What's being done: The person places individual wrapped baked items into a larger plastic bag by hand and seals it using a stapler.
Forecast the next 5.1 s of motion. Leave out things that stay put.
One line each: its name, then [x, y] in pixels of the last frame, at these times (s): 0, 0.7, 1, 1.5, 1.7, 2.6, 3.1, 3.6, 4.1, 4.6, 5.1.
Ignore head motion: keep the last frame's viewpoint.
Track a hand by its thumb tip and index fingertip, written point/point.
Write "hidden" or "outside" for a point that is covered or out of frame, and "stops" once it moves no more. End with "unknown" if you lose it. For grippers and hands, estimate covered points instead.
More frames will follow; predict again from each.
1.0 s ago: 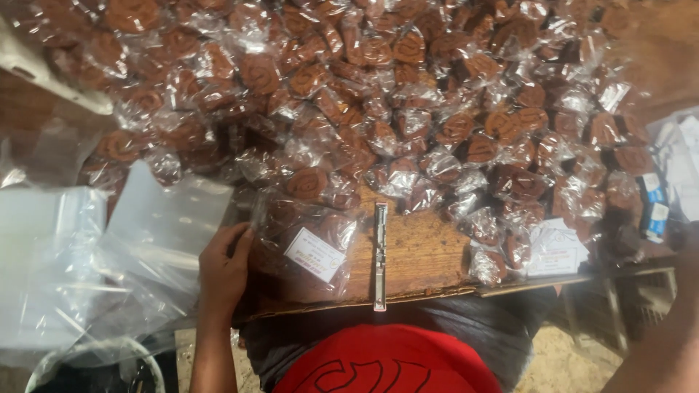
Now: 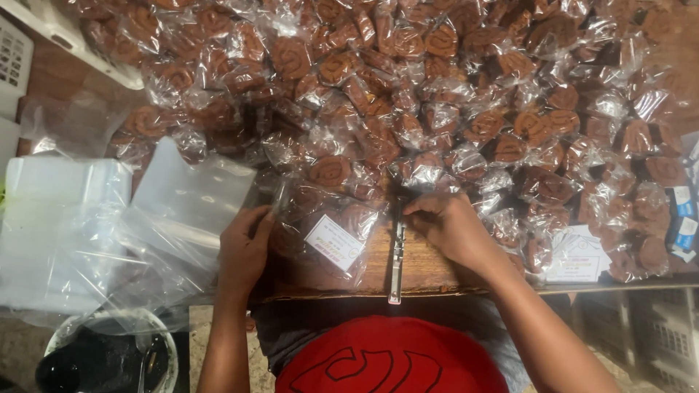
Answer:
metal stapler with pink tip: [398, 253] [396, 255] [393, 258] [390, 261] [391, 265] [405, 220] [408, 230] [451, 253] [453, 232] [504, 229] [427, 253]
labelled plastic bag of cake slices: [324, 235] [324, 235] [324, 235] [324, 235] [324, 235] [324, 235] [326, 231] [348, 230] [358, 233] [370, 229] [368, 231]
left hand: [271, 211]/[274, 208] [272, 212]/[275, 208] [271, 212]/[274, 208] [271, 212]/[274, 209] [271, 211]/[274, 209] [271, 212]/[273, 209] [273, 212]/[276, 207] [327, 220]/[329, 216] [348, 243]/[350, 229] [366, 245]/[367, 228] [371, 242]/[366, 247]
right hand: [412, 226]/[399, 217] [405, 238]/[401, 210] [400, 243]/[400, 206] [394, 243]/[393, 204] [398, 242]/[397, 207] [414, 233]/[416, 236] [409, 263]/[412, 227] [437, 282]/[473, 244] [462, 247]/[446, 242] [477, 204]/[474, 236] [401, 254]/[393, 235]

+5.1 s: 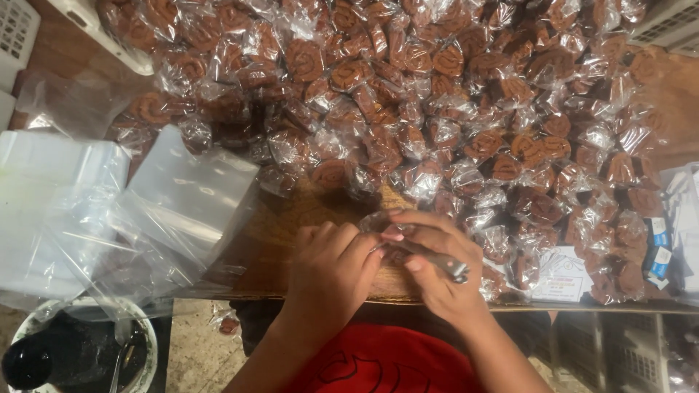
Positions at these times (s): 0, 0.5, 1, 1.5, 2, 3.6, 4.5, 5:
metal stapler with pink tip: [431, 259] [466, 227] [434, 266] [421, 264] [384, 275] [410, 227] stops
labelled plastic bag of cake slices: [371, 235] [376, 239] [379, 241] [377, 245] [361, 253] hidden hidden hidden
clear plastic bag: hidden hidden hidden hidden hidden [187, 186] [201, 191] [1, 184]
left hand: [377, 245]/[371, 250] [379, 249]/[373, 248] [384, 252]/[372, 265] [369, 257]/[371, 252] [354, 263]/[345, 261] [216, 212]/[223, 223] [231, 209]/[208, 199] outside
right hand: [409, 257]/[400, 239] [463, 246]/[455, 219] [404, 259]/[415, 258] [404, 258]/[396, 250] [376, 265]/[364, 263] [655, 209]/[651, 205] [400, 247]/[399, 234] [364, 158]/[372, 132]

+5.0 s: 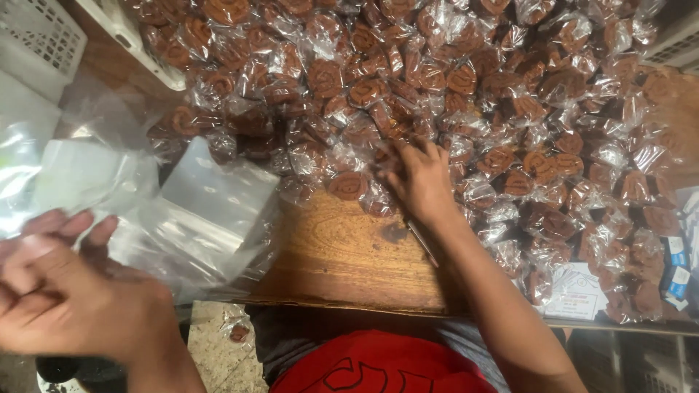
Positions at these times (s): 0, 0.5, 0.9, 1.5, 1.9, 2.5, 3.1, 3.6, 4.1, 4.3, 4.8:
clear plastic bag: [71, 186] [342, 265] [296, 235] [307, 248] stops
wrapped chocolate roll slice: hidden [467, 205] [447, 209] [413, 260] [401, 264] [430, 262] [419, 258] [445, 216] [426, 239] [434, 246] [421, 257]
left hand: [30, 225]/[34, 231] [276, 225]/[270, 214] [285, 189]/[241, 164] [406, 246]/[408, 250] [400, 231]/[402, 256] [429, 264]/[434, 241] [444, 272]/[428, 230] [392, 223]/[386, 210] [427, 252]/[428, 233] [426, 250]/[428, 244] [418, 238]/[416, 248]
right hand: [382, 171]/[390, 148] [473, 205]/[479, 173] [447, 224]/[455, 194] [412, 240]/[435, 237] [394, 262]/[393, 252] [433, 255]/[451, 249] [421, 273]/[431, 249] [438, 226]/[442, 217] [422, 268]/[442, 213] [419, 271]/[425, 233] [417, 280]/[414, 256]

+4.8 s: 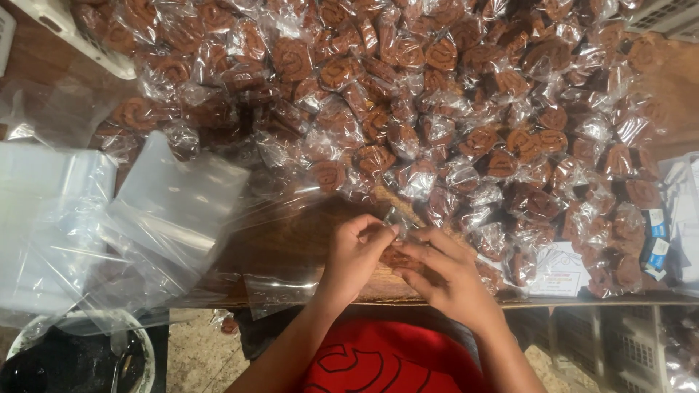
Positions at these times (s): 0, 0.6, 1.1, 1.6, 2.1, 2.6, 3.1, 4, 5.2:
clear plastic bag: [284, 247] [284, 247] [284, 247] [275, 238] [284, 233] [370, 282] [363, 291] [374, 274] [374, 271]
wrapped chocolate roll slice: [402, 249] [412, 231] [410, 187] [372, 237] [392, 229] [397, 228] [400, 252] [388, 265] [386, 263]
left hand: [398, 228]/[396, 240] [401, 231]/[405, 229] [274, 201]/[239, 174] [239, 163]/[200, 136] [254, 179]/[257, 176] [357, 270]/[344, 277] [366, 242]/[357, 262] [348, 255]/[355, 227] [345, 253]/[352, 227]
right hand: [398, 273]/[394, 249] [410, 248]/[409, 226] [411, 212]/[414, 164] [369, 262]/[370, 232] [386, 248]/[395, 237] [437, 272]/[400, 244] [398, 260]/[399, 225] [396, 239]/[391, 238] [411, 185]/[442, 152]

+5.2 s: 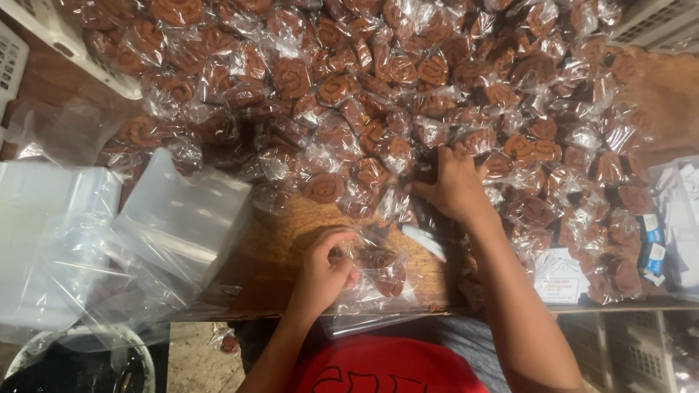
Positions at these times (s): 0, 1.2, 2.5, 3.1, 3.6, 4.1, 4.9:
clear plastic bag: [374, 279] [367, 285] [361, 281] [361, 281] [367, 286] [362, 278] [344, 245]
wrapped chocolate roll slice: [386, 272] [386, 279] [389, 285] [389, 285] [393, 289] [388, 284] [331, 267]
wrapped chocolate roll slice: [439, 196] [361, 232] [352, 279] [352, 279] [358, 284] [354, 271] [328, 228]
wrapped chocolate roll slice: hidden hidden hidden [404, 190] [403, 203] [394, 231] hidden
left hand: [345, 263]/[352, 237] [352, 259]/[355, 238] [345, 136]/[348, 98] [365, 169]/[339, 154] [358, 244]/[348, 254] [375, 246]/[360, 219] [384, 288]/[404, 235]
right hand: [408, 195]/[438, 163] [359, 237]/[355, 217] [383, 156]/[390, 136] [407, 173]/[408, 161] [401, 209]/[398, 186] [395, 256]/[368, 242] [398, 277]/[381, 263]

